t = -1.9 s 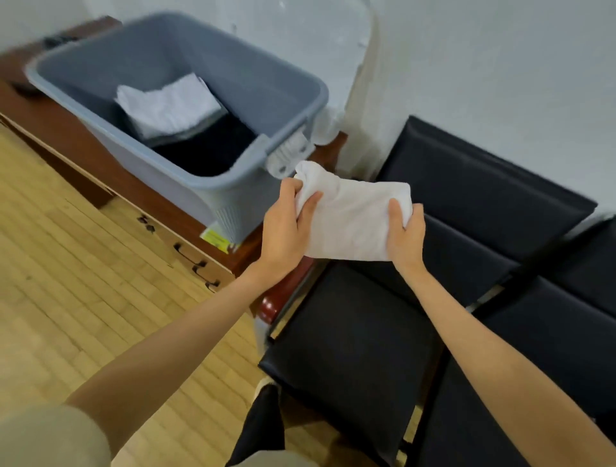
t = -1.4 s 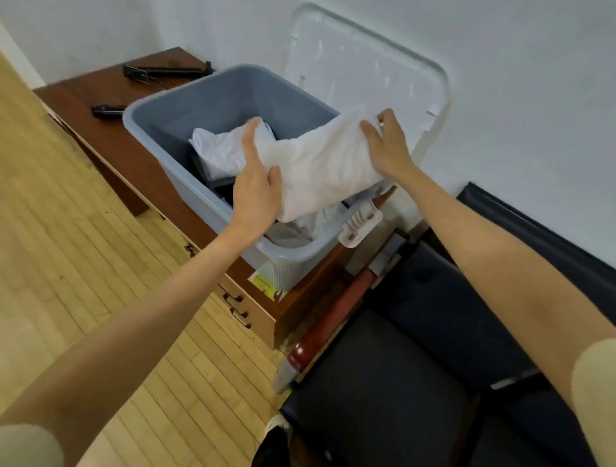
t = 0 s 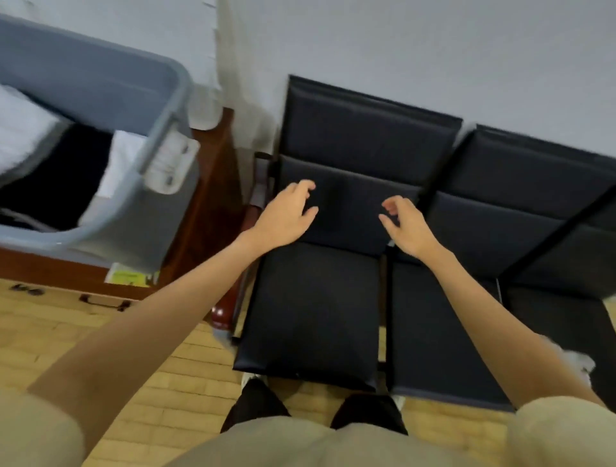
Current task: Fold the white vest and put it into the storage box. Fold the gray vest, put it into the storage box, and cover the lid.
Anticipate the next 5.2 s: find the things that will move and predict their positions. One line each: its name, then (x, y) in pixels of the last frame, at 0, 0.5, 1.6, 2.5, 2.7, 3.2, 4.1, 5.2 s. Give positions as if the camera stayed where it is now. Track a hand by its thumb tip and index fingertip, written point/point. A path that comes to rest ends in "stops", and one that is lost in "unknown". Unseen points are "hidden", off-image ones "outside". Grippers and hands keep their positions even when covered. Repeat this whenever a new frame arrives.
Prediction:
gray vest: (574, 364) (574, 364) (564, 364) (453, 308) (427, 312) (407, 376) (406, 396) (391, 357)
left hand: (316, 208)/(312, 187) (457, 298)/(454, 277) (525, 349)/(521, 338) (415, 269)/(413, 276) (402, 268)/(400, 274) (390, 304)/(393, 317) (373, 319)/(360, 318) (325, 290)/(324, 303)
right hand: (381, 217)/(385, 207) (496, 338)/(503, 328) (545, 379)/(548, 374) (465, 298)/(465, 303) (433, 291)/(431, 293) (401, 337)/(396, 328) (420, 324)/(409, 321) (445, 300)/(437, 295)

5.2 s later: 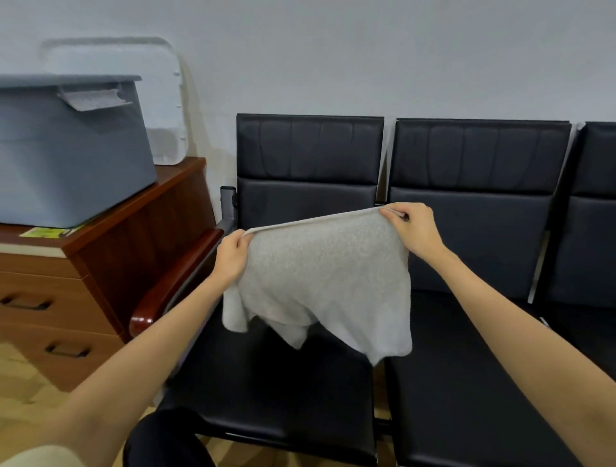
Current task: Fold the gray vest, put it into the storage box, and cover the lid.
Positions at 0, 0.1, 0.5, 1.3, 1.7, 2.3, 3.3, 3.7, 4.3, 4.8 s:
gray vest: (322, 277) (312, 274) (281, 292) (211, 251) (258, 336) (283, 353) (289, 374) (290, 367) (293, 370) (294, 371)
left hand: (250, 233)/(249, 249) (255, 227)/(246, 248) (225, 249)/(211, 262) (179, 245)/(181, 249) (274, 407)/(268, 400) (296, 403)/(297, 402) (182, 452)/(176, 446) (230, 344)/(217, 350) (245, 307)/(242, 305) (255, 291)/(251, 287)
right hand: (384, 210)/(377, 212) (383, 206)/(377, 208) (356, 206)/(353, 212) (307, 201)/(304, 208) (335, 299)/(330, 300) (343, 359)/(343, 346) (352, 458)/(363, 451) (345, 350)/(346, 341) (362, 326)/(369, 322) (353, 301)/(356, 294)

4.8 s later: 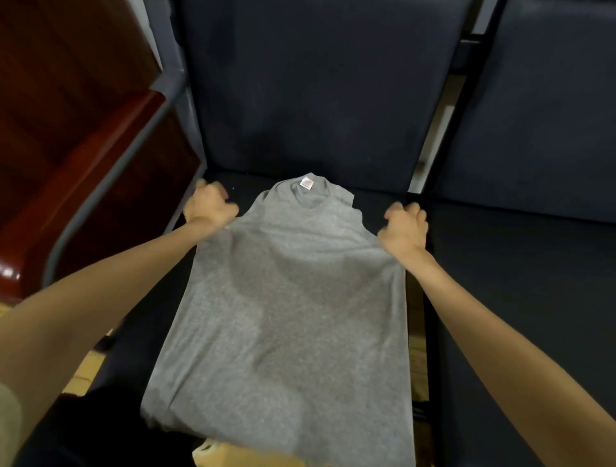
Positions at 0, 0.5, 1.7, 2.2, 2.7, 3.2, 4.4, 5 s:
gray vest: (294, 323) (295, 300) (294, 273) (291, 279) (287, 352) (291, 344) (290, 325) (290, 332)
left hand: (232, 206)/(225, 199) (295, 187)/(287, 184) (265, 133)/(254, 129) (260, 134)/(256, 128) (233, 294)/(231, 289) (207, 248)/(209, 222) (189, 307)/(171, 288) (159, 397)/(145, 408)
right hand: (388, 228)/(393, 215) (336, 196)/(354, 201) (351, 144)/(350, 147) (351, 143)/(361, 144) (343, 301)/(358, 298) (395, 257)/(406, 242) (389, 321)/(403, 316) (395, 457)/outside

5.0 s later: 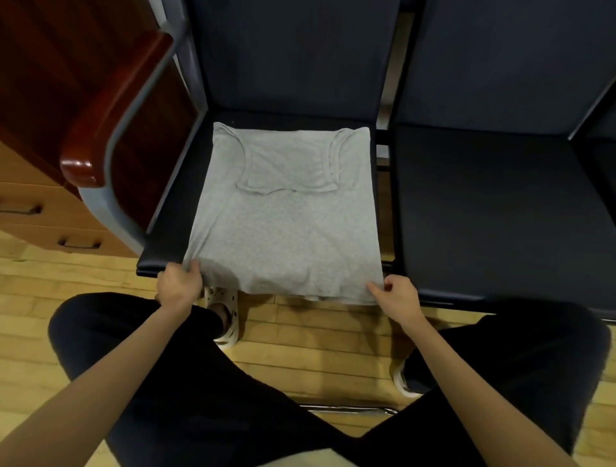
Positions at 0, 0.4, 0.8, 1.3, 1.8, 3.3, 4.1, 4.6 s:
gray vest: (289, 214) (289, 216) (287, 176) (285, 169) (290, 171) (297, 194) (301, 208) (286, 202)
left hand: (195, 259)/(183, 274) (173, 241)/(167, 251) (170, 149)/(170, 141) (196, 125)/(198, 120) (237, 140)/(224, 120) (260, 229)/(276, 211) (328, 277)/(336, 275) (262, 227)/(258, 224)
right hand: (369, 283)/(383, 295) (397, 261)/(397, 261) (404, 164)/(397, 159) (374, 132)/(368, 131) (365, 140)/(371, 124) (359, 205)/(362, 205) (378, 209)/(381, 200) (335, 180)/(338, 177)

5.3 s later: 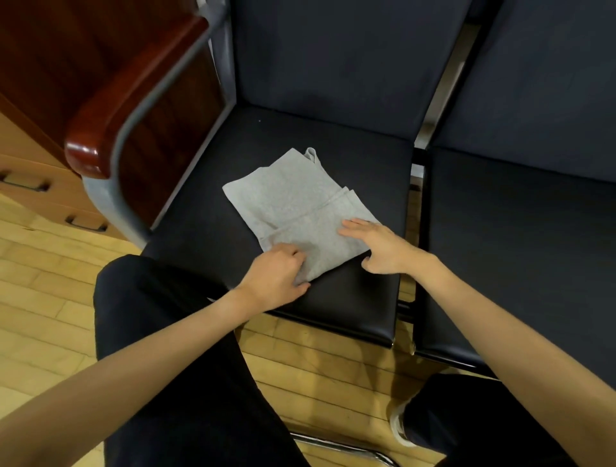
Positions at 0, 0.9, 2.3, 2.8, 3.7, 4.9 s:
gray vest: (298, 212) (308, 253) (286, 208) outside hidden outside
left hand: (310, 279)/(301, 263) (258, 253)/(261, 257) (215, 137)/(206, 152) unknown
right hand: (368, 259)/(339, 228) (363, 246)/(375, 250) (321, 149)/(340, 157) outside unknown

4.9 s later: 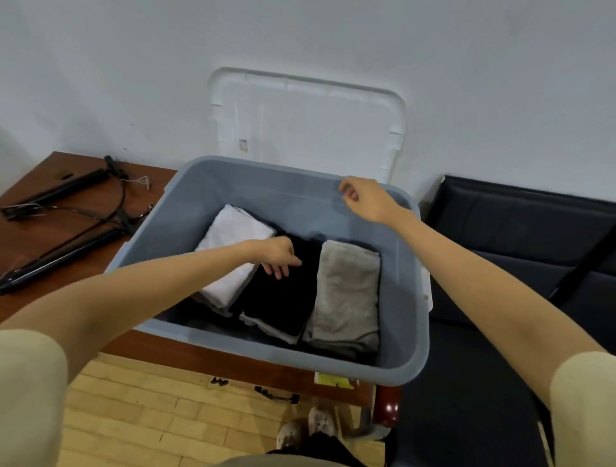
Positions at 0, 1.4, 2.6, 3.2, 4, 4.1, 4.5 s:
white plastic box lid: (306, 133) (301, 149) (271, 174) (267, 253) (265, 269) stops
left hand: (300, 261)/(292, 267) (282, 79)/(284, 89) (232, 167)/(205, 196) (230, 322)/(226, 337) (213, 365)/(219, 359) (184, 320)/(191, 319) (143, 219)/(133, 217)
right hand: (348, 196)/(344, 191) (376, 106)/(379, 100) (398, 183)/(395, 220) (385, 342)/(380, 368) (329, 381)/(325, 397) (302, 356)/(301, 370) (190, 247)/(215, 220)

